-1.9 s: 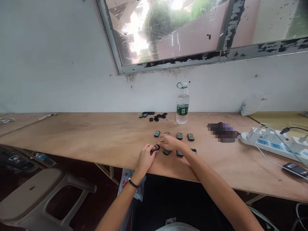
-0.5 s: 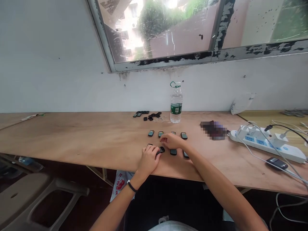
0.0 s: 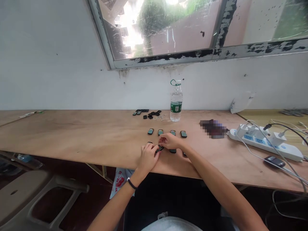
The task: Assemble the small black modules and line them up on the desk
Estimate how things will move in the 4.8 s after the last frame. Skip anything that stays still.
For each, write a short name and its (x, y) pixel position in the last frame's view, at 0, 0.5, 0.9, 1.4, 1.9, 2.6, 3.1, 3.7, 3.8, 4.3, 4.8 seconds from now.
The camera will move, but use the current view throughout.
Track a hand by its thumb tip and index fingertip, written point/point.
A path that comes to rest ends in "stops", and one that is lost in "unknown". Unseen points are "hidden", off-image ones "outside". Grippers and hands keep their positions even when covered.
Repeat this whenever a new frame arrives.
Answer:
small black module: (185, 154) (185, 154) (185, 154) (185, 154) (185, 154) (185, 154) (185, 154) (185, 154) (188, 150) (192, 149) (191, 148)
left hand: (159, 152)/(159, 151) (160, 152)/(159, 151) (161, 153)/(162, 150) (177, 152)/(175, 150) (176, 151)/(173, 152) (172, 149)/(172, 152) (173, 149)/(172, 151) (183, 153)/(180, 153) (189, 156)/(187, 154) (189, 154)/(189, 155) (188, 152)/(190, 155)
right hand: (162, 145)/(161, 145) (159, 141)/(162, 146) (173, 140)/(169, 142) (177, 141)/(172, 142) (177, 144)/(174, 144) (175, 143)/(173, 143) (172, 144)/(175, 147) (186, 144)/(182, 145) (186, 144)/(183, 145) (191, 143)/(191, 142) (189, 146)/(189, 146)

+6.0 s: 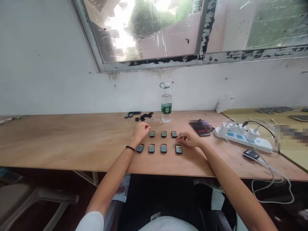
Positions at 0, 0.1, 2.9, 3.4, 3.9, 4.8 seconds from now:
left hand: (150, 128)/(150, 130) (146, 127)/(146, 130) (143, 136)/(142, 135) (143, 136)/(141, 137) (143, 137)/(142, 137) (145, 138)/(143, 137)

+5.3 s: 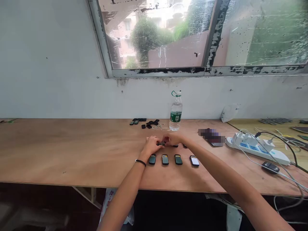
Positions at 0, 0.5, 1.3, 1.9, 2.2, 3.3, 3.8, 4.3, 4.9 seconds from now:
left hand: (163, 146)/(160, 146) (162, 147)/(161, 145) (165, 148)/(162, 146) (166, 145)/(164, 145) (172, 145)/(170, 146) (171, 148)/(170, 149) (171, 147)/(170, 149) (175, 147)/(171, 147) (177, 144)/(172, 144)

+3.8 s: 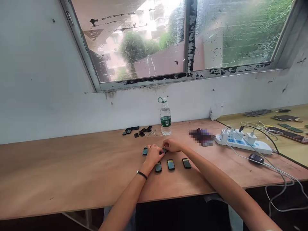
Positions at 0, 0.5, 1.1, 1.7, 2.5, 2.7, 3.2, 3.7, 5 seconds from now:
left hand: (164, 154)/(164, 155) (168, 152)/(164, 153) (169, 149)/(165, 150) (179, 153)/(177, 152) (181, 152)/(177, 152) (179, 152)/(178, 151) (180, 151)/(179, 150) (156, 158)/(156, 159) (144, 174)/(145, 176)
right hand: (166, 149)/(164, 148) (168, 146)/(168, 148) (179, 144)/(171, 142) (181, 152)/(180, 149) (179, 144)/(177, 144) (180, 142)/(177, 143) (180, 142)/(176, 142) (180, 140)/(176, 142) (151, 171)/(148, 166)

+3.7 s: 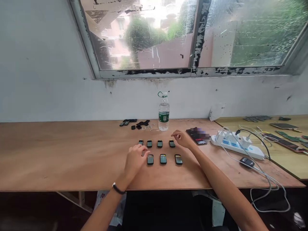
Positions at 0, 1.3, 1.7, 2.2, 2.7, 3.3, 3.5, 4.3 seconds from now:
left hand: (149, 151)/(148, 152) (136, 165)/(136, 167) (138, 165)/(137, 165) (139, 165)/(138, 162) (150, 168)/(148, 164) (150, 167)/(149, 166) (150, 167)/(149, 165) (150, 167)/(150, 163)
right hand: (175, 136)/(170, 138) (143, 163)/(140, 158) (139, 158)/(137, 160) (143, 152)/(139, 155) (155, 160)/(150, 159) (153, 165)/(152, 159) (153, 164)/(152, 159) (152, 151)/(151, 155)

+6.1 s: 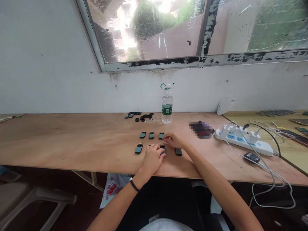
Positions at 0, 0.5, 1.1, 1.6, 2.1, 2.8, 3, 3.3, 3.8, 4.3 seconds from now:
left hand: (164, 154)/(165, 153) (180, 157)/(183, 156) (178, 156)/(181, 157) (177, 156)/(180, 158) (178, 157)/(181, 158) (178, 156)/(180, 158) (177, 156)/(180, 159) (178, 156)/(180, 160) (178, 156)/(179, 157) (179, 157)/(181, 156)
right hand: (166, 139)/(163, 140) (179, 151)/(176, 149) (177, 153)/(176, 149) (175, 150)/(176, 149) (174, 150)/(174, 150) (177, 150)/(174, 150) (181, 151)/(176, 150) (180, 151)/(178, 149) (176, 146)/(176, 143) (174, 145)/(173, 144)

